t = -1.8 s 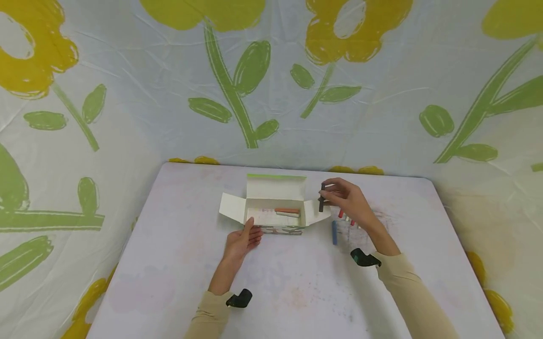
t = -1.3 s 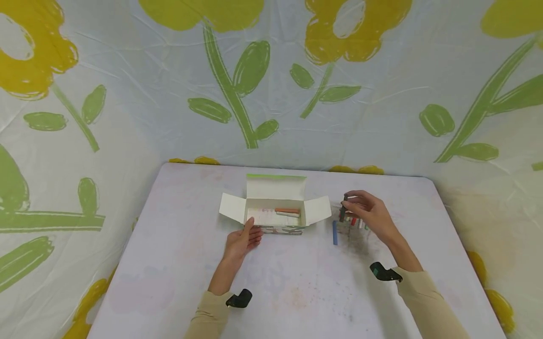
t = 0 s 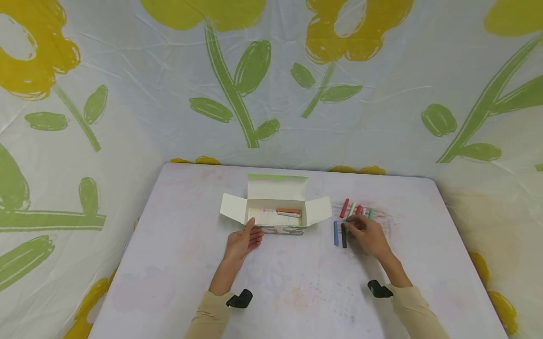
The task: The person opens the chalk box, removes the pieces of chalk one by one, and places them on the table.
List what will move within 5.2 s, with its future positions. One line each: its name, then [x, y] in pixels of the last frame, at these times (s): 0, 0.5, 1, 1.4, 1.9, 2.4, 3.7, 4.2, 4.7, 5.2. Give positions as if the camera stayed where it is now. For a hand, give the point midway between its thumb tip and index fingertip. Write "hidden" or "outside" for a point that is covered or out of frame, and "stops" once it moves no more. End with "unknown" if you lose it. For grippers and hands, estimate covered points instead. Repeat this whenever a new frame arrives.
blue chalk stick: hidden hidden hidden hidden hidden hidden hidden [274, 215] [291, 205] [310, 199]
right hand: [355, 223] [354, 208] [344, 194] [324, 192] [301, 202] [285, 215] [285, 228] [284, 217] [296, 201] [316, 193]

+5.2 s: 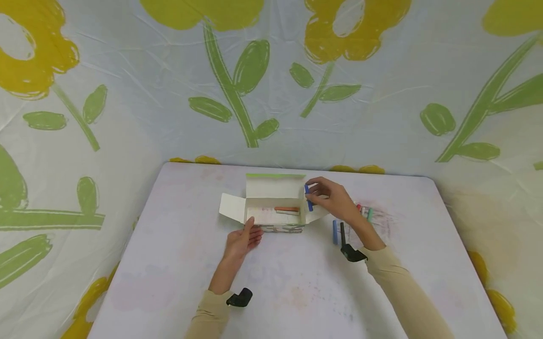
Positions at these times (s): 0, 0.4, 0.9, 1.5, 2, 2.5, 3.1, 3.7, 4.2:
blue chalk stick: [309, 198] [329, 196] [348, 204] [355, 223] [351, 237] stops
right hand: [315, 192] [338, 190] [358, 197] [366, 216] [361, 229] [363, 221] [355, 200] [324, 192] [300, 200]

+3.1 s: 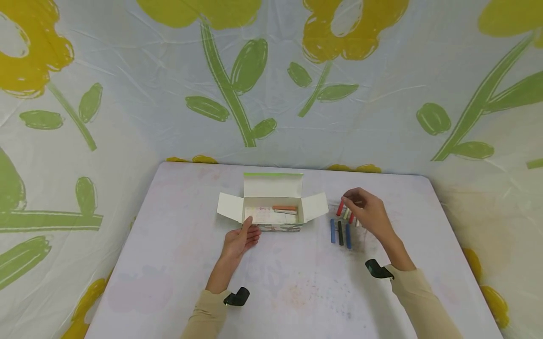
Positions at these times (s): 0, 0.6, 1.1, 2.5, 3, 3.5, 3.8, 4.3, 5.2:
white chalk stick: [284, 212] [284, 212] [284, 212] hidden hidden [289, 199] [296, 199] [317, 193] [355, 216]
right hand: [353, 199] [321, 191] [298, 199] [289, 211] [286, 209] [292, 200] [302, 193] [326, 186] [366, 208]

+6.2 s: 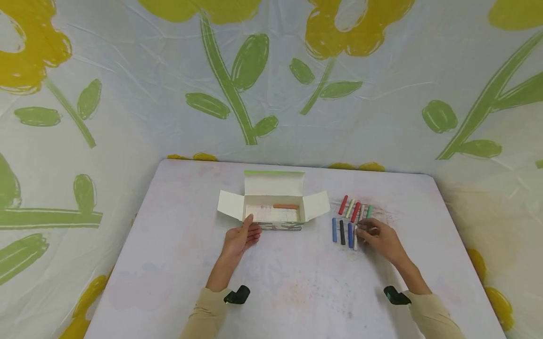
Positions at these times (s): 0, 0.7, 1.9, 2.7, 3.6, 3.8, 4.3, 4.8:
orange chalk stick: [286, 206] [286, 206] [286, 206] [286, 206] [277, 207] [280, 205] [287, 199] [304, 195]
right hand: [367, 227] [357, 199] [293, 207] [293, 211] [290, 210] [288, 207] [293, 199] [312, 189]

